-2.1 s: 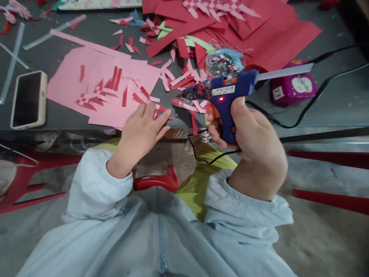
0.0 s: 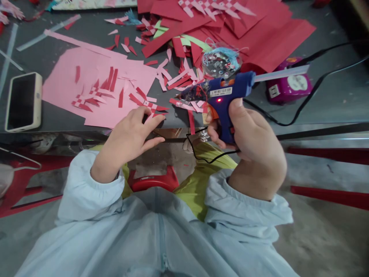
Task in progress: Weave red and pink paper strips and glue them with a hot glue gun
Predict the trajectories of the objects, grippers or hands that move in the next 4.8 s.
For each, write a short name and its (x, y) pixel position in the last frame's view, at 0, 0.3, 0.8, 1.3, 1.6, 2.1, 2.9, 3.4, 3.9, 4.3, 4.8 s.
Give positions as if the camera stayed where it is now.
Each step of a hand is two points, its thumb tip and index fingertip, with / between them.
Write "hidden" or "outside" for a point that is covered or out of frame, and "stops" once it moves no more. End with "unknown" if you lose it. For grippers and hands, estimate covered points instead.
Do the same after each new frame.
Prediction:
blue hot glue gun: (223, 95) (224, 94) (224, 94) (225, 94) (225, 94) (203, 110) (196, 114) (192, 114) (197, 115) (206, 116) (209, 113)
left hand: (159, 137)/(161, 117) (160, 137)/(157, 117) (160, 135)/(155, 118) (160, 134)/(156, 115) (160, 133)/(157, 114) (158, 131)/(155, 112) (156, 131)/(154, 112) (156, 131)/(155, 112) (156, 131)/(154, 112) (156, 131)/(154, 111) (155, 131)/(154, 116)
right hand: (231, 93)/(211, 125) (230, 94)/(212, 126) (230, 95)/(211, 125) (231, 94)/(212, 126) (231, 95)/(210, 126) (209, 109)/(199, 137) (202, 117)/(201, 143) (196, 116)/(198, 142) (200, 117)/(202, 143) (207, 117)/(209, 144) (211, 113)/(204, 138)

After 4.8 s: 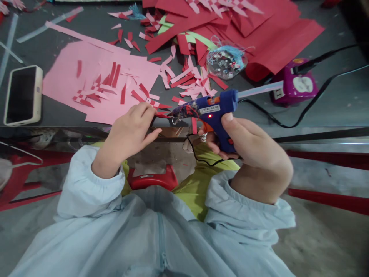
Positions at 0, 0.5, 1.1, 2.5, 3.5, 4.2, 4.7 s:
blue hot glue gun: (213, 112) (227, 102) (226, 101) (264, 79) (258, 79) (257, 80) (262, 87)
left hand: (157, 129)/(156, 114) (157, 130)/(158, 118) (156, 129)/(159, 119) (158, 133)/(164, 117) stops
right hand: (216, 111)/(206, 138) (236, 103)/(218, 141) (235, 101)/(214, 132) (286, 80)/(226, 107) (277, 80)/(222, 108) (271, 84)/(233, 123) (234, 104)/(219, 111)

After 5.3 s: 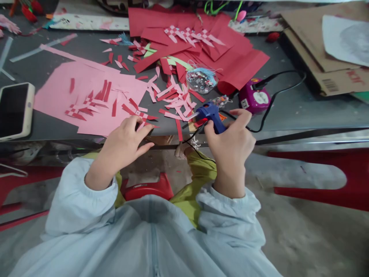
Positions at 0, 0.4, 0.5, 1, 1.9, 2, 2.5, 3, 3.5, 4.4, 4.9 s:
blue hot glue gun: (211, 112) (208, 110) (207, 109) (201, 108) (197, 114) stops
small woven red and pink paper piece: (140, 118) (141, 120) (141, 120) (142, 119) (132, 116) (132, 120) (132, 122) (130, 124) (131, 126) (126, 123) (123, 122)
left hand: (149, 143)/(150, 127) (139, 129)/(142, 122) (136, 125)/(140, 119) (139, 123)/(144, 111) (138, 122)/(129, 122) (138, 126)/(130, 125) (139, 128)/(132, 127) (133, 129)/(129, 129) (135, 132)/(132, 132) (129, 129)/(123, 127) (125, 130)/(120, 129)
right hand: (210, 126)/(228, 114) (207, 122)/(222, 111) (205, 121)/(220, 111) (202, 111)/(214, 105) (156, 98)/(144, 114) (140, 113)/(142, 118) (135, 121)/(142, 124) (147, 110)/(147, 111) (145, 112)/(150, 115) (132, 131)/(141, 133) (152, 108)/(157, 111)

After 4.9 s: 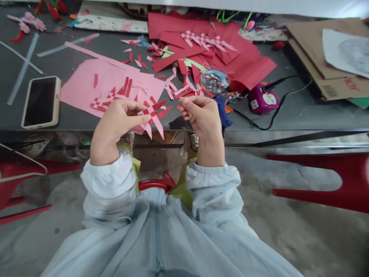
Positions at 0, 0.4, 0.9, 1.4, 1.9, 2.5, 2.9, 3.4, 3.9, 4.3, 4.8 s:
small woven red and pink paper piece: (149, 112) (151, 113) (149, 111) (153, 112) (145, 94) (154, 103) (148, 97) (145, 94) (161, 107) (159, 116) (154, 112)
left hand: (150, 119)/(146, 119) (154, 120)/(150, 119) (153, 118)/(147, 117) (155, 118)/(150, 117) (150, 98)/(137, 96) (160, 106)/(148, 106) (155, 98)/(141, 100) (154, 96)/(140, 99) (164, 106)/(152, 108) (159, 111)/(155, 113) (159, 118)/(149, 104)
right hand: (180, 99)/(180, 104) (161, 117)/(162, 120) (184, 97)/(182, 102) (156, 131)/(159, 134) (153, 132)/(157, 132) (160, 115)/(160, 120) (152, 123)/(156, 128) (155, 123)/(159, 125) (156, 121)/(163, 129) (170, 115)/(163, 112) (187, 102)/(183, 105)

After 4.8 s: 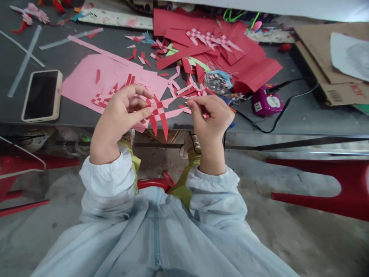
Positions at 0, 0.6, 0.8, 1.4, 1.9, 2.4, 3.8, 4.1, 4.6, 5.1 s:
small woven red and pink paper piece: (156, 110) (129, 84) (128, 83) (127, 76) (128, 84) (131, 85) (117, 79) stops
left hand: (161, 115)/(151, 101) (132, 78)/(117, 82) (129, 77)/(117, 79) (123, 75)/(112, 75) (133, 75)/(119, 81) (135, 81)/(123, 82) (109, 86)/(101, 75) (118, 79)/(101, 76) (109, 86)/(100, 77) (115, 87)/(101, 78)
right hand: (190, 101)/(185, 104) (181, 132)/(179, 135) (175, 145)/(173, 145) (176, 151)/(174, 149) (170, 147)/(169, 140) (168, 112)/(163, 115) (163, 154)/(163, 144) (165, 154)/(163, 148) (163, 158)/(159, 147) (157, 156)/(155, 153)

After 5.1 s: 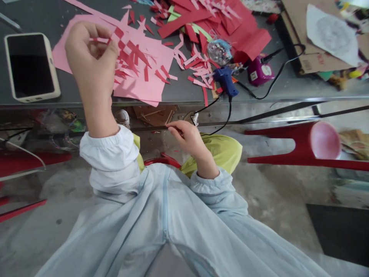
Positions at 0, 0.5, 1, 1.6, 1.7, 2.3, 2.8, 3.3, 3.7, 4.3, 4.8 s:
small woven red and pink paper piece: (122, 42) (122, 42) (121, 41) (119, 41) (119, 41) (119, 40) (119, 41) (152, 71) (161, 69) (170, 80) (164, 71)
left hand: (120, 55)/(108, 38) (113, 53)/(105, 38) (119, 45)/(108, 35) (112, 47)/(107, 36) (110, 48)/(106, 35) (108, 48)/(104, 36) (123, 45)/(109, 37) (152, 73)/(147, 66) (160, 60)/(154, 64) (179, 69)/(163, 84) (165, 70)/(157, 74)
right hand: (169, 129)/(165, 129) (169, 133)/(166, 134) (171, 135)/(168, 133) (168, 133)/(166, 132) (169, 133)/(165, 131) (168, 132)/(174, 141) (172, 130)/(173, 134) (178, 84)/(173, 96) (166, 74)/(166, 79) (179, 91)/(171, 90) (173, 93)/(169, 98)

